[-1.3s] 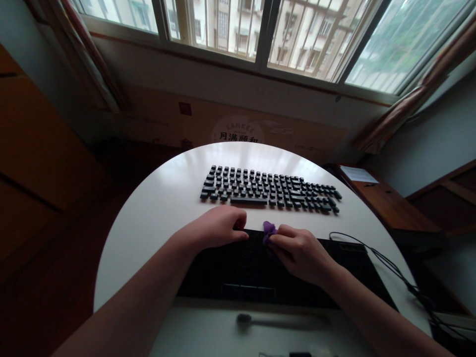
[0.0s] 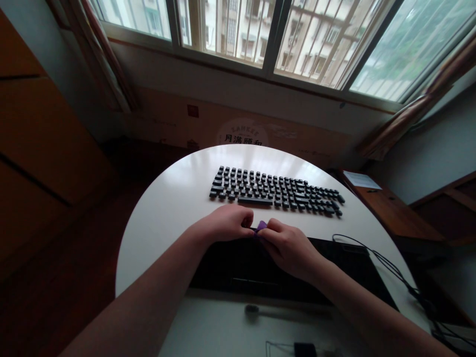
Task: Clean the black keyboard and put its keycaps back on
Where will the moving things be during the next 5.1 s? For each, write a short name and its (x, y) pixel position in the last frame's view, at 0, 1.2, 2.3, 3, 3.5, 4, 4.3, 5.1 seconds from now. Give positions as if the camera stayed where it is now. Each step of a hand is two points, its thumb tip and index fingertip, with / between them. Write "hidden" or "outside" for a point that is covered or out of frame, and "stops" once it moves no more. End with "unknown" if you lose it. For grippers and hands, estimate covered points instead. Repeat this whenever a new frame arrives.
purple cleaning cloth: (261, 228) (361, 222) (292, 239) (284, 243) (277, 245) (264, 252) (272, 243) (272, 252)
left hand: (253, 233)/(245, 230) (229, 168)/(219, 191) (242, 180)/(227, 198) (259, 236)/(245, 229) stops
right hand: (262, 241)/(259, 242) (370, 193)/(363, 205) (296, 249)/(294, 252) (290, 249)/(294, 256) (281, 254)/(280, 255) (269, 255)/(273, 262) (277, 248)/(281, 256) (277, 257)/(280, 267)

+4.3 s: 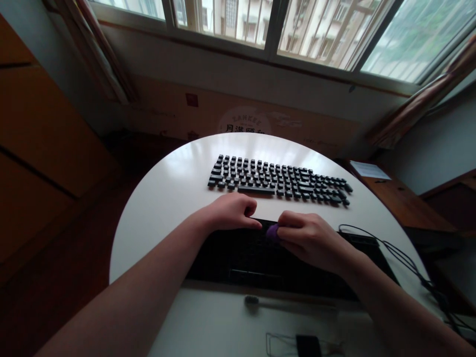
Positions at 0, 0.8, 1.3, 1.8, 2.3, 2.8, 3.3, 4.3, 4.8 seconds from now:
purple cleaning cloth: (272, 232) (272, 242) (297, 230) (282, 238) (303, 223) (292, 238) (295, 240) (305, 246) (323, 233)
right hand: (278, 237)/(282, 245) (278, 247)/(281, 257) (305, 239)/(307, 244) (288, 245)/(287, 251) (305, 232)/(307, 241) (301, 247)/(297, 250) (303, 246)/(304, 252) (316, 253)/(315, 261) (330, 244)/(326, 247)

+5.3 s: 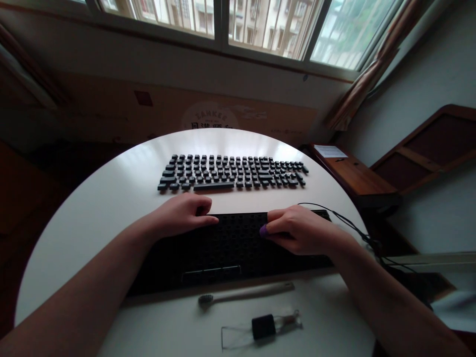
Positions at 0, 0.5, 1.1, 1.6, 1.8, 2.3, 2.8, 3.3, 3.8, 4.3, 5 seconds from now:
purple cleaning cloth: (264, 231) (279, 233) (267, 238) (260, 237) (279, 214) (261, 250) (273, 259) (281, 257) (267, 238) (239, 242) (240, 241)
right hand: (270, 240)/(271, 245) (285, 242)/(296, 248) (272, 246)/(276, 252) (267, 242)/(271, 247) (280, 223)/(294, 237) (269, 262)/(276, 265) (279, 271)/(292, 282) (278, 258)/(294, 273) (270, 247)/(278, 259) (243, 253)/(243, 249) (247, 244)/(243, 250)

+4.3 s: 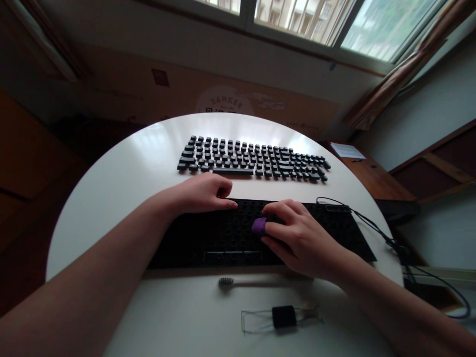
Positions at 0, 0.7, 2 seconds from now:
purple cleaning cloth: (260, 227) (262, 226) (247, 235)
right hand: (264, 238)/(262, 234) (270, 229)/(265, 235) (251, 242)/(246, 244)

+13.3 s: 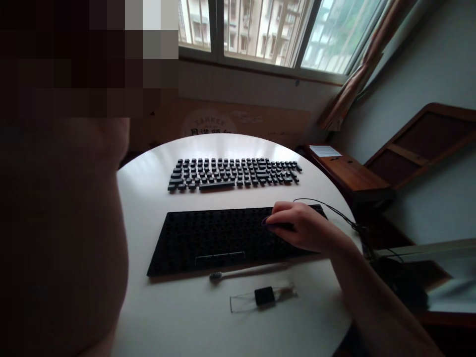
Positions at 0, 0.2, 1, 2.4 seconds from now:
purple cleaning cloth: (265, 222) (267, 233) (279, 215) (311, 208)
right hand: (271, 230)/(265, 229) (272, 236)/(269, 238) (283, 221)/(280, 226) (307, 180)/(305, 193)

